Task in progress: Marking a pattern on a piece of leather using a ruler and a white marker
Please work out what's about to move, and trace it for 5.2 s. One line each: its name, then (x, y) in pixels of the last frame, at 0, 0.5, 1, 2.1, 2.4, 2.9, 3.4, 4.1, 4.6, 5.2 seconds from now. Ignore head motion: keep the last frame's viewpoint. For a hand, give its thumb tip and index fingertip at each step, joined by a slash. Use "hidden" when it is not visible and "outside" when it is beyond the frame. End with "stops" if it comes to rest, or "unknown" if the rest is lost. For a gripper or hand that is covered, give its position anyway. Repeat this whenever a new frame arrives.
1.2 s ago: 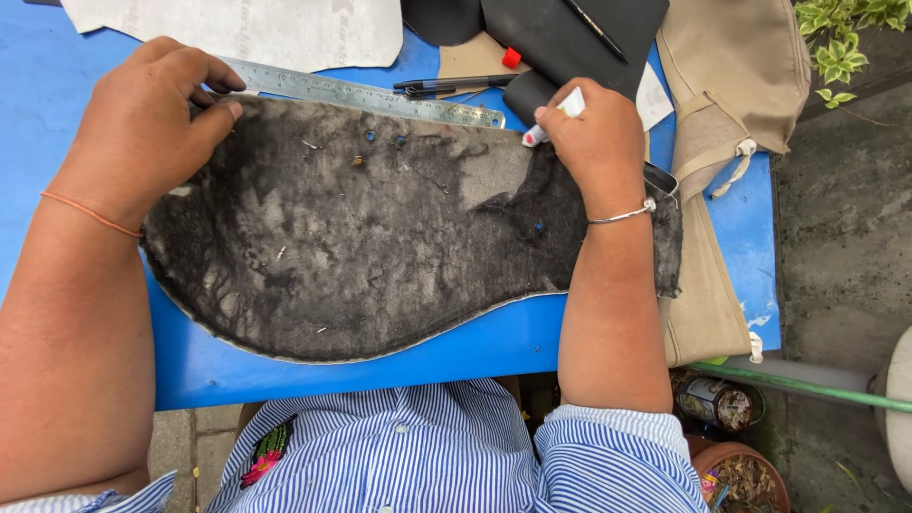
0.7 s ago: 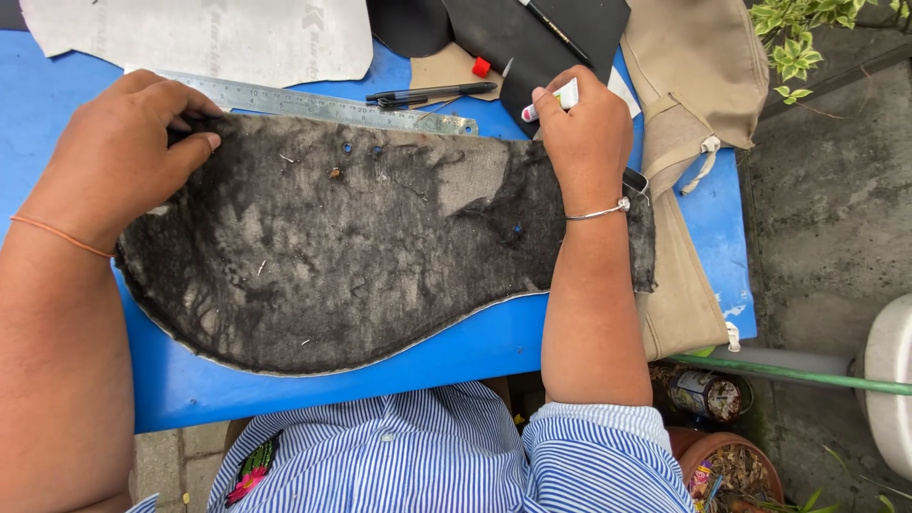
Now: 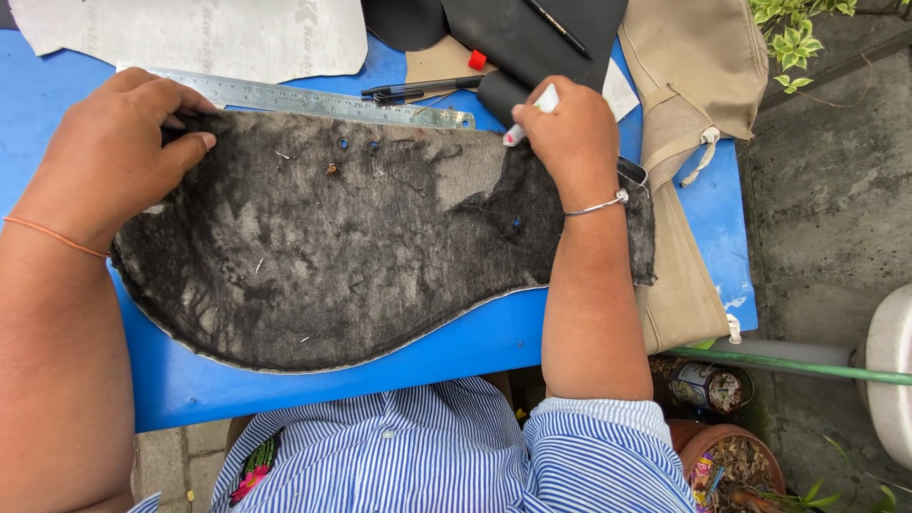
white marker: (533, 115) (535, 107) (556, 94) (541, 108) (557, 107) (532, 122) (551, 120) (494, 120) (492, 109) (484, 115)
right hand: (519, 113)/(530, 115) (527, 102)/(534, 108) (544, 86)/(553, 96) (534, 103)/(542, 105) (547, 102)/(556, 104) (520, 118)/(530, 118) (545, 121)/(549, 118) (479, 117)/(491, 121) (483, 103)/(490, 111) (477, 111)/(480, 116)

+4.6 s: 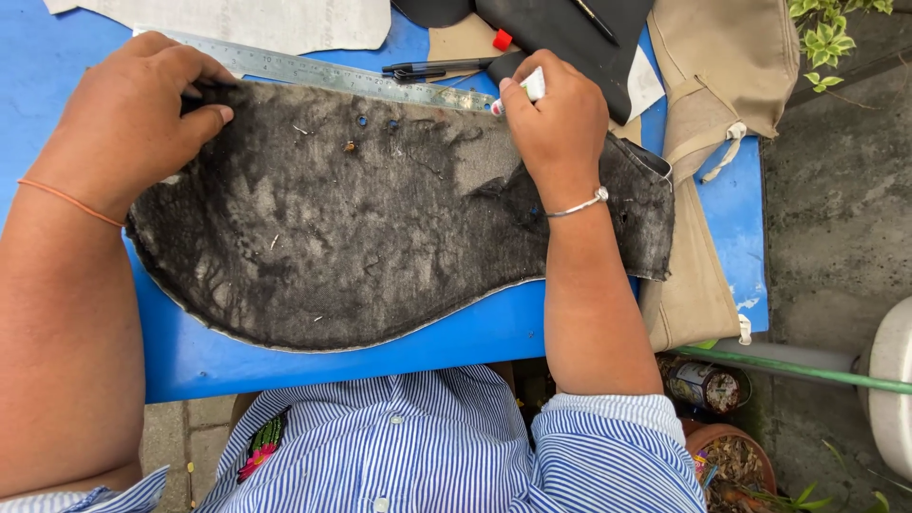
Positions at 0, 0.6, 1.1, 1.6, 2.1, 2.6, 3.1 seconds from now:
white marker: (520, 91) (511, 97) (487, 112) (476, 113) (491, 115) (495, 110) (473, 112)
right hand: (511, 84)/(518, 93) (505, 92)/(507, 98) (471, 105)/(482, 110) (460, 111)/(470, 113) (483, 112)/(488, 113) (485, 106)/(493, 115) (458, 108)/(470, 113)

